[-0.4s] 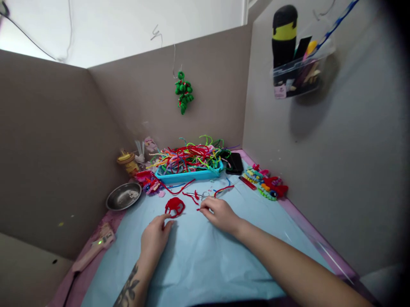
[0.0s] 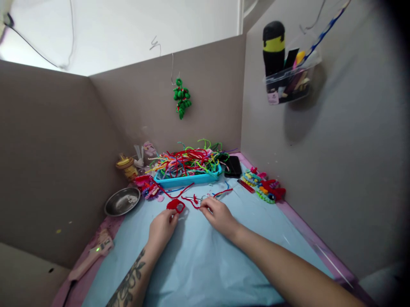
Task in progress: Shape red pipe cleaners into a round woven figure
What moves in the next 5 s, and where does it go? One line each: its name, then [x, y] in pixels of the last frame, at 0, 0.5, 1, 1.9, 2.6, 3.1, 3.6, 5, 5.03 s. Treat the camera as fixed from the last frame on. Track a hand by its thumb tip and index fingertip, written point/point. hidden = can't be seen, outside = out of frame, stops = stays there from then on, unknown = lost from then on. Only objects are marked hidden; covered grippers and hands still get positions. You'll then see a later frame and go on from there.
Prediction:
round woven red pipe cleaner figure: [176, 206] [203, 196] [197, 201] [199, 202] [200, 201] [200, 204] [198, 203] stops
long red pipe cleaner: [216, 195] [225, 191] [215, 191] [215, 196] [213, 196] [213, 196] [226, 193] stops
left hand: [178, 214]/[178, 216] [203, 203]/[204, 205] [189, 200]/[187, 192] [190, 200]/[193, 194] [192, 202]/[196, 198] [190, 201]/[196, 200] [185, 199]/[189, 194] [195, 206]/[195, 202] [196, 206]/[196, 202]
right hand: [202, 208]/[201, 210] [209, 200]/[203, 200] [210, 206]/[201, 205] [207, 198]/[210, 203] [209, 200]/[212, 202] [208, 201]/[212, 203] [205, 202]/[210, 204] [203, 202]/[207, 198] [203, 203]/[207, 198]

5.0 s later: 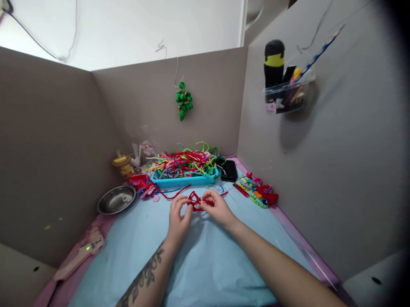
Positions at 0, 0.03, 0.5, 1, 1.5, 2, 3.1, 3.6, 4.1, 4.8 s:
round woven red pipe cleaner figure: [195, 202] [196, 202] [195, 204] [197, 206] [196, 206] [196, 206] [196, 208] [200, 206] [199, 208] [202, 214]
left hand: [192, 207]/[192, 203] [193, 207]/[194, 203] [194, 208]/[196, 207] [197, 210]/[199, 209] [197, 211]/[200, 210] [197, 211]/[200, 210] [197, 212]/[199, 213] [197, 211]/[199, 211] [198, 212]/[201, 212] [197, 210]/[196, 215]
right hand: [200, 204]/[204, 200] [200, 204]/[204, 200] [200, 205]/[202, 202] [203, 209]/[199, 210] [203, 208]/[199, 211] [203, 208]/[199, 211] [202, 210]/[199, 212] [197, 210]/[200, 211] [199, 206]/[202, 208] [200, 207]/[199, 204]

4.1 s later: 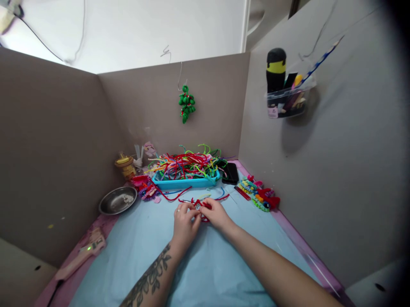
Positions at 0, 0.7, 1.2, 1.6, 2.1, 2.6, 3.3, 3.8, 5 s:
round woven red pipe cleaner figure: [201, 210] [203, 216] [202, 225] [200, 223] [201, 227] [200, 223] [198, 209] [198, 208] [198, 217]
right hand: [200, 208]/[203, 210] [201, 209]/[200, 206] [202, 211]/[198, 214] [202, 213]/[200, 218] [199, 214]/[200, 216] [200, 209]/[201, 214] stops

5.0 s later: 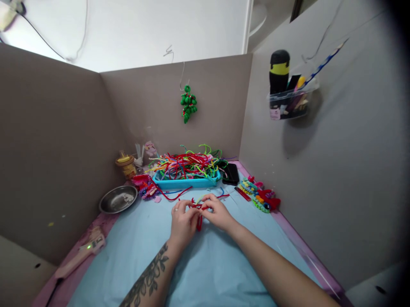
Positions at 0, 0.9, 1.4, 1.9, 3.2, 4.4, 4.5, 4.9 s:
round woven red pipe cleaner figure: [199, 217] [205, 217] [199, 210] [197, 209] [195, 205] [198, 201] [197, 203] [196, 209]
left hand: [196, 213]/[199, 212] [195, 209]/[195, 205] [196, 211]/[197, 213] [191, 207]/[193, 209] [197, 208]/[198, 210] [196, 209]/[190, 203] [194, 207]/[187, 201] [197, 210]/[198, 204]
right hand: [201, 210]/[201, 212] [207, 206]/[203, 207] [207, 209]/[203, 211] [206, 206]/[205, 203] [207, 208]/[199, 204] [206, 205]/[202, 205] [207, 204]/[203, 205] [202, 210]/[198, 210]

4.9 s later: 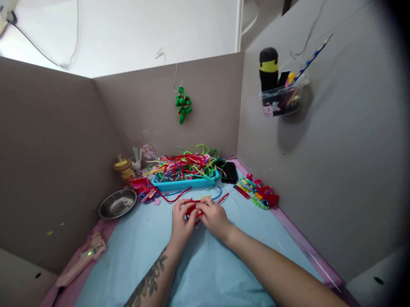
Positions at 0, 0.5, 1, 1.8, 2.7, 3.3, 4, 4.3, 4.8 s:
left hand: [196, 211]/[197, 205] [192, 209]/[194, 208] [193, 210]/[195, 210] [194, 212]/[197, 213] [192, 211]/[195, 213] [195, 216]/[197, 217] [198, 219]/[200, 215] [197, 220]/[199, 214] [194, 220]/[196, 211]
right hand: [201, 210]/[197, 211] [199, 209]/[202, 201] [199, 210]/[193, 211] [201, 211]/[197, 212] [198, 213]/[198, 215] [200, 211]/[199, 216] [202, 213]/[200, 217] [202, 215]/[202, 220] [198, 218]/[195, 222]

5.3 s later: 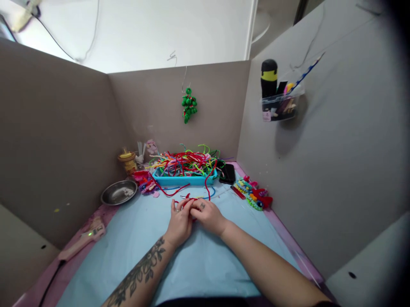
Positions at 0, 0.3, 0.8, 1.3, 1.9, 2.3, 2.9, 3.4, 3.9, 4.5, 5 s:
long red pipe cleaner: [206, 184] [205, 186] [210, 188] [213, 191] [221, 198] [221, 197] [218, 188] [218, 195] [219, 196] [222, 202] [219, 199]
left hand: [190, 216]/[195, 200] [191, 218]/[195, 200] [189, 216]/[194, 203] [190, 216]/[193, 205] [187, 207]/[185, 200] [187, 205]/[186, 201] [190, 211]/[194, 204] [191, 212]/[195, 211] [190, 210]/[193, 209] [192, 213]/[195, 212] [190, 209]/[192, 210]
right hand: [193, 213]/[187, 214] [190, 215]/[185, 216] [193, 216]/[187, 215] [197, 210]/[192, 210] [197, 210]/[190, 210] [197, 207]/[195, 208] [195, 210]/[190, 211] [199, 206]/[196, 209] [195, 209]/[192, 211] [197, 209]/[196, 212] [193, 209]/[193, 212]

